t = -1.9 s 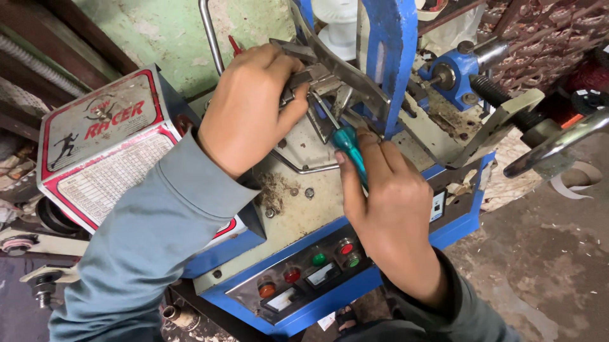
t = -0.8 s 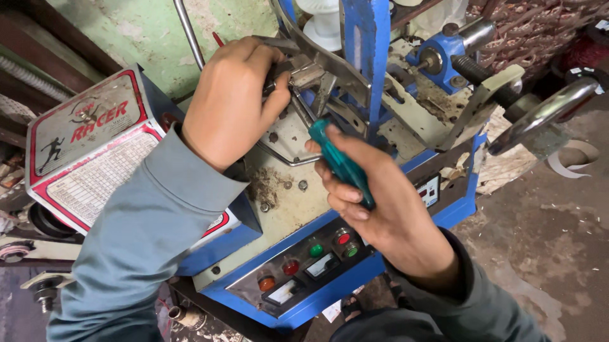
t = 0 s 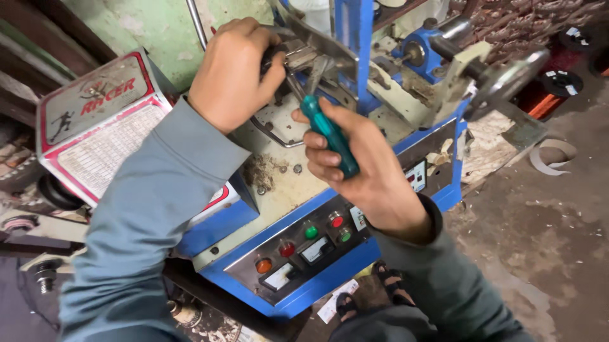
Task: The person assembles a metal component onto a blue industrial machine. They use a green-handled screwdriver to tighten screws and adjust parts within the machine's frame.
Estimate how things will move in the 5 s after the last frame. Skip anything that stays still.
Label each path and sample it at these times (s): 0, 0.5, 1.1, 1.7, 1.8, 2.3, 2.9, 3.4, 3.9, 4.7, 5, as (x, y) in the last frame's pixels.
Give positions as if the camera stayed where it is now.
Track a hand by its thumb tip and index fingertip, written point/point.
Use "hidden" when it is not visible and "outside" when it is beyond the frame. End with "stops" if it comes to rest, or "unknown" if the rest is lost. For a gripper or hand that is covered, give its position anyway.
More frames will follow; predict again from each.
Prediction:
green-handled screwdriver: (318, 118) (403, 92) (352, 32) (346, 28) (347, 29) (368, 19) hidden hidden (373, 18) (401, 34) (385, 26)
left hand: (279, 56)/(273, 44) (296, 92)/(292, 54) (306, 75)/(285, 46) (310, 67)/(289, 43) (313, 67)/(294, 42) (292, 89)/(284, 47) (295, 84)/(288, 40) (299, 76)/(294, 42) (312, 83)/(305, 44) (312, 72)/(299, 44) (312, 75)/(300, 46)
right hand: (326, 97)/(301, 117) (380, 101)/(396, 101) (334, 60)/(334, 38) (331, 54)/(332, 41) (329, 55)/(330, 44) (390, 8)/outside (362, 4)/(338, 2) (373, 40)/(354, 23) (383, 15)/(356, 13) (411, 20)/(376, 29) (405, 19)/(378, 41)

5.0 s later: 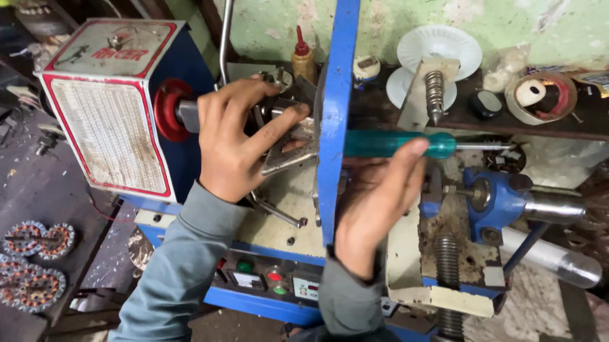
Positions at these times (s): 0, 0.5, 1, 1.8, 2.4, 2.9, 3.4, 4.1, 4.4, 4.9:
green-handled screwdriver: (430, 145) (453, 161) (428, 159) (435, 152) (448, 170) (471, 173) (475, 177) (432, 150) (424, 162) (405, 159)
left hand: (305, 140)/(301, 107) (304, 136)/(301, 107) (309, 139)/(302, 106) (311, 145)/(299, 110) (286, 144)/(275, 103) (281, 144)/(289, 106) (300, 147)/(306, 119) (293, 147)/(302, 113) (293, 137)/(294, 102) (299, 136)/(303, 108)
right hand: (454, 158)/(415, 153) (456, 150)/(427, 149) (439, 158)/(410, 153) (444, 150)/(417, 154) (451, 159)/(401, 189) (471, 161)/(429, 178) (459, 165)/(434, 141) (401, 138)/(388, 142) (423, 144)/(396, 139) (406, 142)/(379, 139)

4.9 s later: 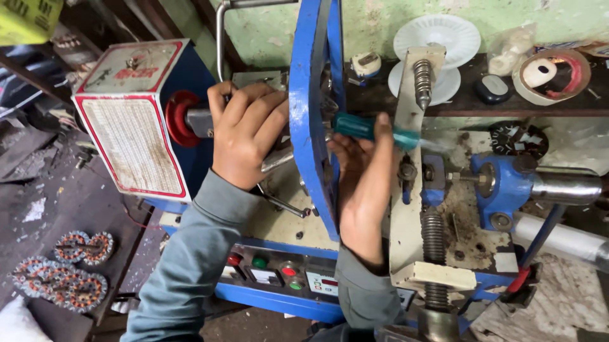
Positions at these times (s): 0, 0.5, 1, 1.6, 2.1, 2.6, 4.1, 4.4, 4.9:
green-handled screwdriver: (398, 138) (420, 140) (447, 150) (419, 131) (436, 136) (402, 134) (405, 123) (410, 136) (418, 161)
right hand: (395, 121)/(372, 123) (424, 123)/(385, 138) (416, 115)/(393, 157) (419, 121)/(386, 160) (424, 115)/(381, 147) (394, 114)/(353, 150) (388, 109)/(353, 142) (404, 117)/(360, 136) (407, 133)/(374, 138)

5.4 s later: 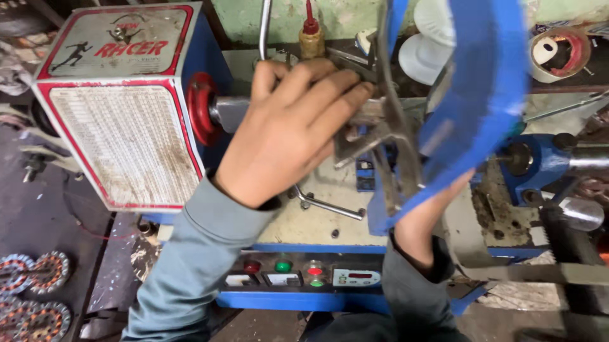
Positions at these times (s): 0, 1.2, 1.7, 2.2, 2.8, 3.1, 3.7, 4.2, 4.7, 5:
green-handled screwdriver: (514, 127) (432, 182) (490, 131) (460, 114) (474, 118) (501, 137) (468, 119) (470, 120) (490, 128) (522, 145)
left hand: (332, 130)/(358, 87) (329, 137)/(344, 114) (327, 122)/(352, 91) (352, 130)/(357, 88) (343, 120)/(350, 88) (349, 114)/(358, 90) (361, 126)/(358, 89) (366, 121)/(368, 84) (363, 123)/(372, 85) (365, 127)/(373, 87)
right hand: (446, 144)/(450, 119) (454, 170)/(433, 128) (482, 153)/(499, 126) (500, 119)/(481, 104) (514, 128)/(496, 114) (498, 141)/(475, 122) (503, 124)/(473, 117) (535, 147)/(500, 130) (539, 142)/(503, 123) (510, 145)/(482, 124)

